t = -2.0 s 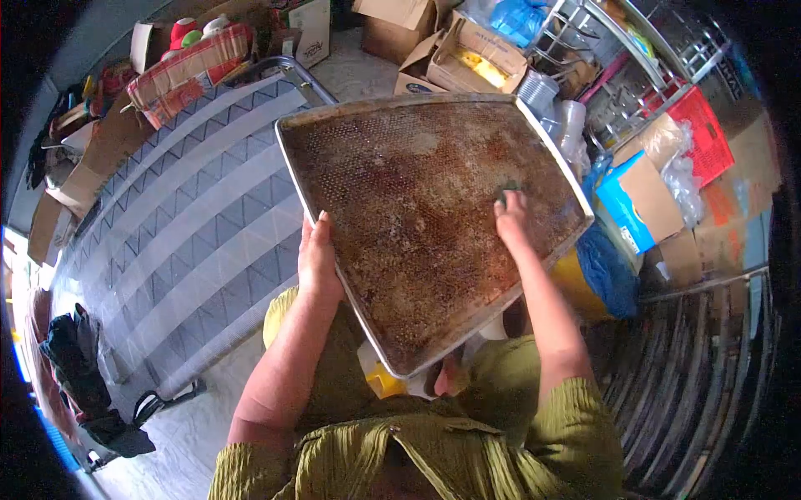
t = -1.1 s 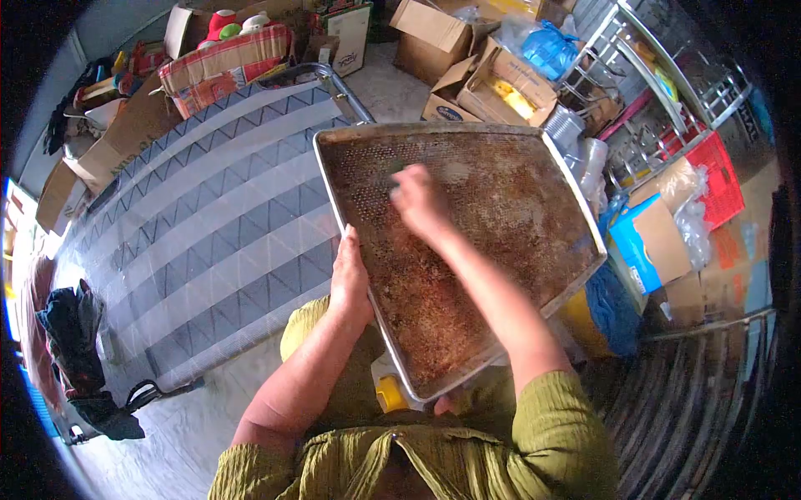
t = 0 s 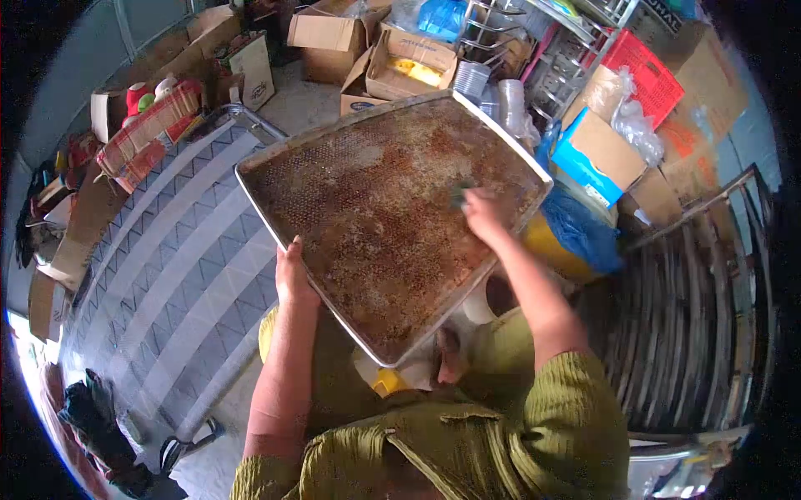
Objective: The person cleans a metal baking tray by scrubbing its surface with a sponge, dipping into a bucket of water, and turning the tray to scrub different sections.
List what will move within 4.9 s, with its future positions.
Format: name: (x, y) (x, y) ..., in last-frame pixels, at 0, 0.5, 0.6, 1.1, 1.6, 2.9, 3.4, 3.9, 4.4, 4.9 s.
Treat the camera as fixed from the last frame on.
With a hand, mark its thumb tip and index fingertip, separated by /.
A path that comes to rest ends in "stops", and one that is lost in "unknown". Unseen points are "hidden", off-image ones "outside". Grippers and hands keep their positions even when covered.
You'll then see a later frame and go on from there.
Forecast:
metal baking tray: (393, 212) (394, 214) (391, 212) (375, 212) (366, 210) (346, 219) (351, 217) (360, 218) (377, 208) (398, 207)
dark green scouring sponge: (459, 199) (380, 294) (394, 258) (388, 191) (364, 149) (302, 192) (315, 229) (333, 275) (357, 329) (514, 195)
left hand: (297, 238)/(295, 231) (294, 237)/(294, 228) (295, 237)/(295, 230) (285, 236)/(295, 231) (293, 235)/(291, 230) (272, 238)/(278, 229) (277, 235)/(281, 227) (295, 240)/(291, 228) (293, 240)/(302, 242) (292, 235)/(300, 234)
right hand: (466, 207)/(465, 199) (400, 310)/(387, 290) (415, 269)/(407, 254) (396, 205)/(394, 198) (363, 156)/(362, 147) (311, 199)/(301, 184) (297, 251)/(288, 231) (472, 218)/(477, 202) (381, 339)/(359, 319) (514, 203)/(518, 197)

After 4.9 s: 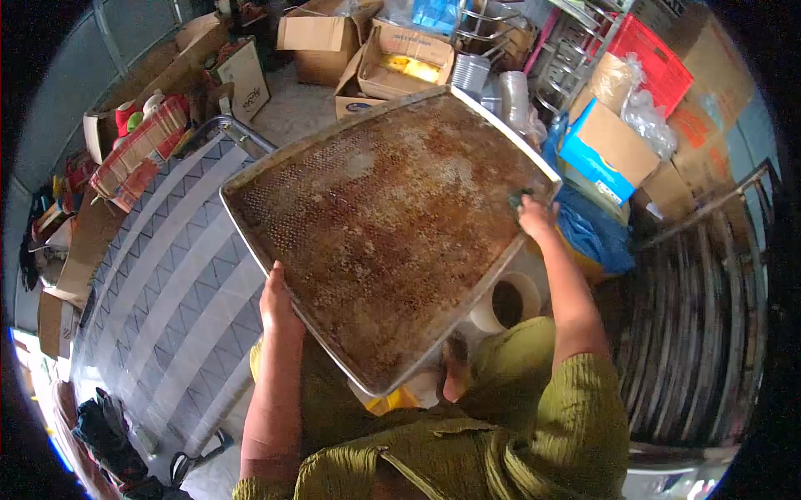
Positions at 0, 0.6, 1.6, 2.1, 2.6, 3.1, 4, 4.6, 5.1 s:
metal baking tray: (388, 225) (371, 218) (370, 230) (370, 235) (372, 234) (369, 241) (375, 242) (382, 236) (377, 230)
dark green scouring sponge: (519, 200) (352, 132) (412, 221) (360, 180) (366, 305) (392, 263) (477, 205) (405, 313) (513, 191)
right hand: (519, 209)/(523, 202) (350, 142)/(353, 131) (413, 239)/(409, 222) (355, 197)/(357, 180) (371, 300)/(358, 277) (401, 261)/(391, 235) (468, 214)/(480, 204) (439, 308)/(415, 293) (523, 195)/(529, 185)

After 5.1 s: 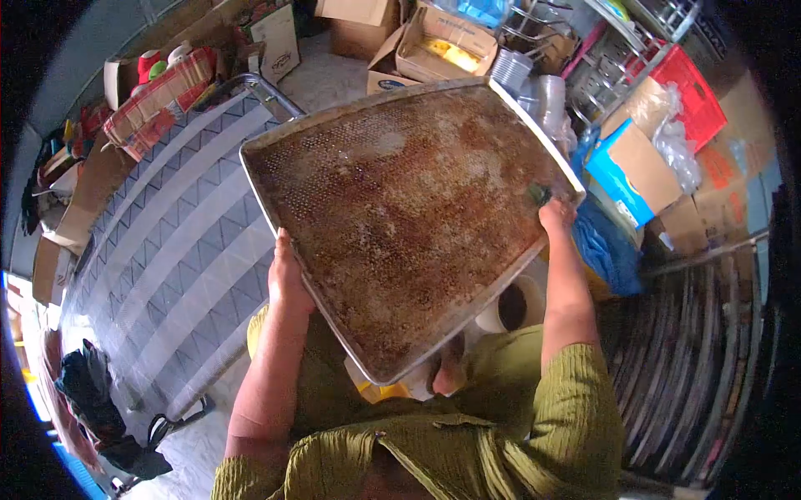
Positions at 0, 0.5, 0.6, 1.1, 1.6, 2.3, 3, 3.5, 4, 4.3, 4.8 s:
metal baking tray: (403, 212) (408, 211) (404, 213) (387, 215) (396, 216) (387, 220) (380, 221) (387, 223) (385, 218) (382, 215) (384, 211)
dark green scouring sponge: (539, 195) (445, 164) (447, 172) (477, 158) (297, 223) (338, 269) (261, 189) (502, 202) (322, 242) (443, 134) (280, 133)
right hand: (549, 201)/(556, 192) (452, 173)/(454, 163) (464, 181)/(461, 171) (473, 164)/(475, 159) (317, 229)/(309, 214) (374, 289)/(350, 268) (282, 206)/(270, 192) (499, 220)/(505, 207) (351, 253)/(332, 244) (441, 144)/(442, 135) (288, 158)/(284, 145)

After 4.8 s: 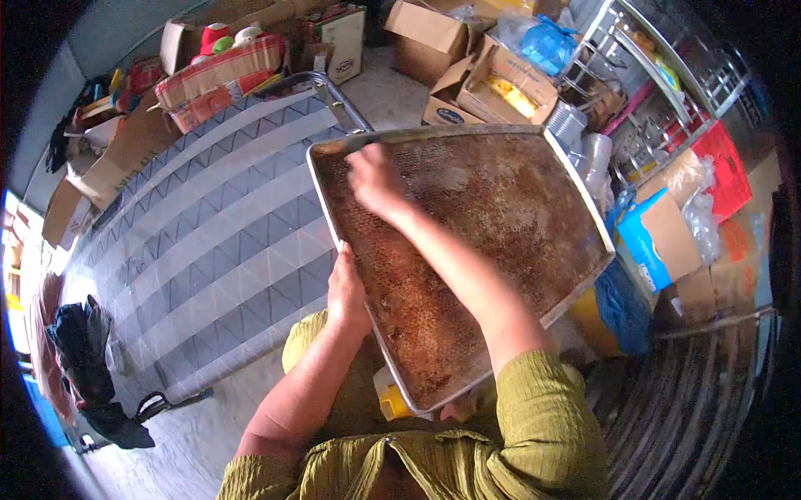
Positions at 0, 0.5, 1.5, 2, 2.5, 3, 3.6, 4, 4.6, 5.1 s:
metal baking tray: (451, 247) (452, 249) (458, 270) (461, 266) (454, 258) (462, 260) (478, 263) (488, 260) (477, 249) (472, 241)
dark green scouring sponge: (357, 145) (532, 199) (529, 304) (412, 377) (413, 377) (368, 279) (542, 281) (404, 323) (575, 244) (429, 153)
right hand: (360, 172)/(358, 158) (528, 204)/(527, 198) (511, 323)/(521, 316) (424, 399)/(419, 397) (429, 398)/(422, 400) (377, 300)/(370, 280) (531, 292)/(545, 281) (415, 350)/(410, 326) (571, 246)/(572, 240) (425, 176)/(427, 167)

